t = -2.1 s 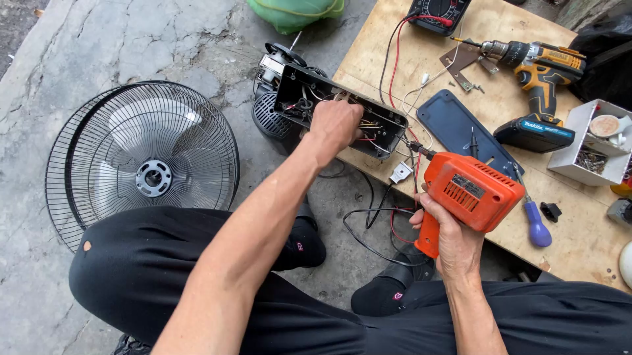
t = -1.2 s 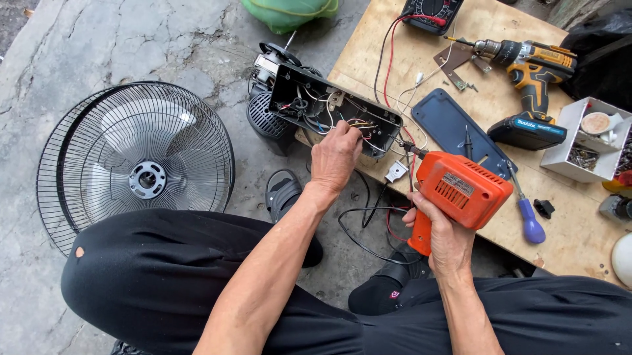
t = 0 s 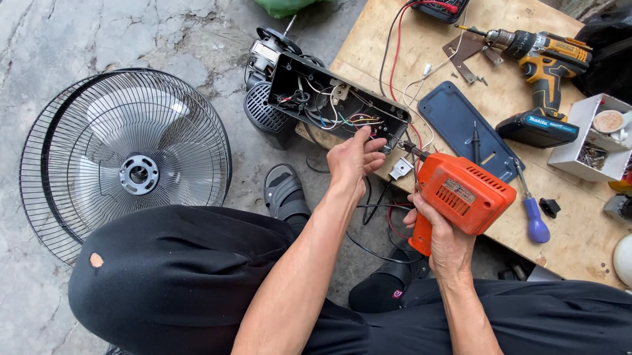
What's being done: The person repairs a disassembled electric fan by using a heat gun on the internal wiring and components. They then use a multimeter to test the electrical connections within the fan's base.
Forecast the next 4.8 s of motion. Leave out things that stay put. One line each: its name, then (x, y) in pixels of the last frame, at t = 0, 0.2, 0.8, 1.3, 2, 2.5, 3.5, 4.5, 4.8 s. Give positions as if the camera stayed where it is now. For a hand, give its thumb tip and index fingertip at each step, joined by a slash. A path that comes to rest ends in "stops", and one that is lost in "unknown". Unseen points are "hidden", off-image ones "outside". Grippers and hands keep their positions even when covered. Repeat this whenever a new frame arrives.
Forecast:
orange soldering gun: (457, 195) (455, 194) (443, 189) (439, 187) stops
right hand: (413, 196)/(417, 191) (412, 197)/(415, 194) (401, 190)/(407, 194) (400, 187)/(405, 191) (400, 188)/(406, 190) (400, 185)/(404, 191) (396, 188)/(398, 197) (397, 186)/(402, 191) (399, 186)/(404, 189)

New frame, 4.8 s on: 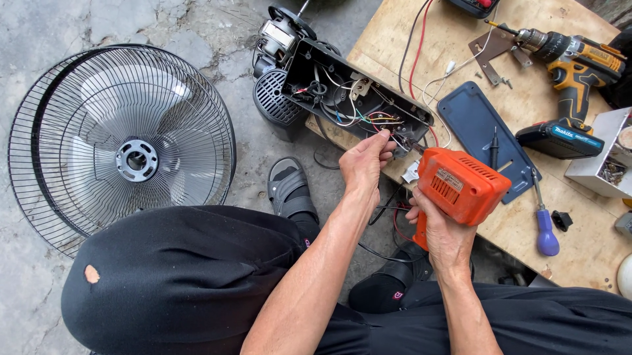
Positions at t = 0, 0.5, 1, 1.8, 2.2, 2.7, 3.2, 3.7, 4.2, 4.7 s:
orange soldering gun: (456, 188) (457, 190) (456, 188) (454, 188) (454, 189) (465, 192) (485, 194) (488, 194) (491, 195) (500, 198)
right hand: (413, 189)/(419, 192) (414, 192)/(420, 193) (413, 189)/(420, 192) (412, 189)/(417, 193) (412, 191)/(417, 193) (419, 193)/(426, 193) (438, 186)/(446, 179) (442, 186)/(451, 178) (445, 186)/(455, 179) (456, 186)/(467, 182)

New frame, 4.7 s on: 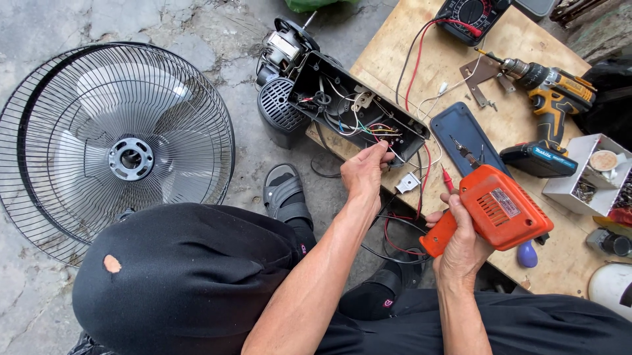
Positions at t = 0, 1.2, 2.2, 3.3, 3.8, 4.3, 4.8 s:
orange soldering gun: (492, 209) (493, 209) (494, 210) (495, 210) (495, 210) (502, 210) (524, 226)
left hand: (388, 143)/(385, 144) (388, 143)/(386, 144) (388, 143)/(385, 144) (387, 144)/(385, 144) (388, 144)/(385, 144) (387, 147)/(394, 165) (384, 152)/(384, 146)
right hand: (452, 197)/(461, 194) (454, 198)/(463, 194) (454, 198)/(463, 194) (455, 198)/(463, 194) (455, 198)/(462, 193) (462, 193)/(468, 194) (485, 208)/(481, 206)

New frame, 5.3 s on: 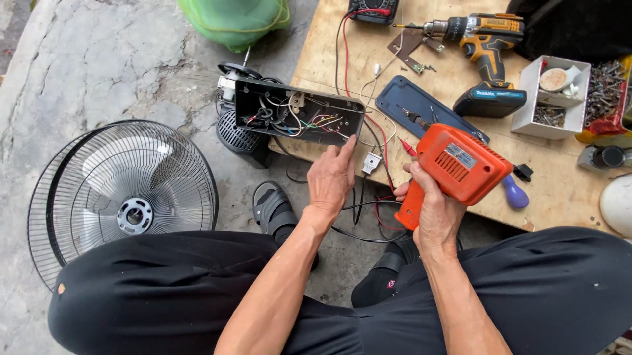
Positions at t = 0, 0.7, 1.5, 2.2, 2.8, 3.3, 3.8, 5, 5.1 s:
orange soldering gun: (452, 166) (443, 163) (545, 199) (584, 176) (511, 53) (517, 60) stops
thin white looped wire: (376, 111) (376, 111) (376, 111) (376, 111) (376, 111) (376, 111) (376, 111) (401, 140) (403, 141)
left hand: (351, 159)/(354, 139) (342, 156)/(332, 144) (336, 149)/(329, 146) (335, 152)/(329, 146) (335, 149)/(332, 145) (335, 148)/(332, 144) (327, 147)/(328, 141) (347, 161)/(344, 158) (338, 150)/(336, 149)
right hand: (413, 165)/(419, 160) (401, 166)/(403, 166) (539, 184)/(515, 182) (575, 163)/(541, 171) (495, 47)/(481, 54) (496, 51)/(499, 61) (470, 80)/(490, 72) (417, 142)/(428, 136) (429, 142)/(440, 137)

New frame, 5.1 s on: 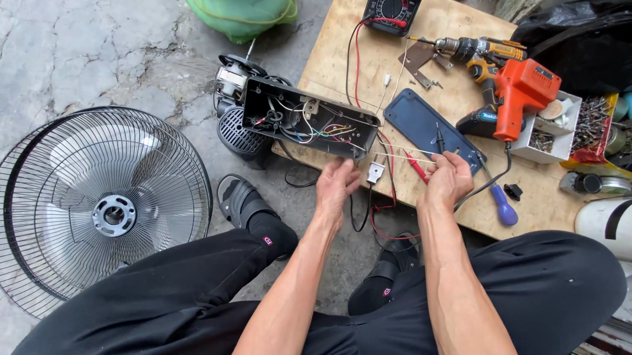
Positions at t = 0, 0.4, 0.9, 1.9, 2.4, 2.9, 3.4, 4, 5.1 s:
thin white looped wire: (407, 153) (389, 149) (373, 139) (373, 141) (373, 142) (371, 142) (373, 142) (373, 141) (393, 160)
left hand: (350, 160)/(344, 157) (352, 153)/(341, 144) (354, 145)/(331, 134) (355, 148)/(336, 141) (354, 149)/(336, 143) (354, 147)/(337, 141) (354, 151)/(338, 144) (354, 150)/(338, 144) (312, 155)/(323, 161)
right hand: (434, 157)/(444, 153) (384, 162)/(390, 139) (366, 145)/(362, 139) (371, 154)/(363, 148) (373, 156)/(366, 153) (363, 155)/(358, 141) (371, 155)/(363, 144) (365, 154)/(360, 135) (406, 147)/(400, 139)

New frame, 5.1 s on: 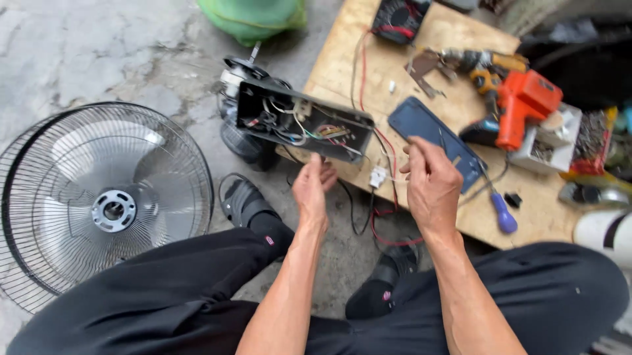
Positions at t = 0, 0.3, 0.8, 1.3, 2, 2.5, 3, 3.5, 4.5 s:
white power plug with black cord: (377, 177) (377, 177) (371, 190) (343, 196) (303, 187) (275, 187) stops
red multimeter probe: hidden (434, 179) (434, 179) (434, 179) (434, 179) (429, 172) (411, 174) (322, 150) (338, 148)
black multimeter probe: (444, 159) (444, 159) (444, 159) (444, 159) (444, 159) (439, 161) (417, 191) (394, 150) (372, 157)
left hand: (317, 154)/(327, 161) (350, 190)/(344, 184) (369, 212)/(362, 204) (351, 218)/(346, 215) (321, 176)/(325, 195) (331, 174)/(317, 159) (409, 181)/(407, 167) (328, 151)/(325, 139) (343, 147)/(342, 146)
right hand: (413, 147)/(407, 140) (413, 187)/(405, 178) (393, 205)/(386, 202) (391, 208)/(383, 211) (414, 185)/(411, 173) (429, 190)/(449, 175) (407, 207)/(412, 188) (387, 184)/(390, 157) (362, 152)/(367, 149)

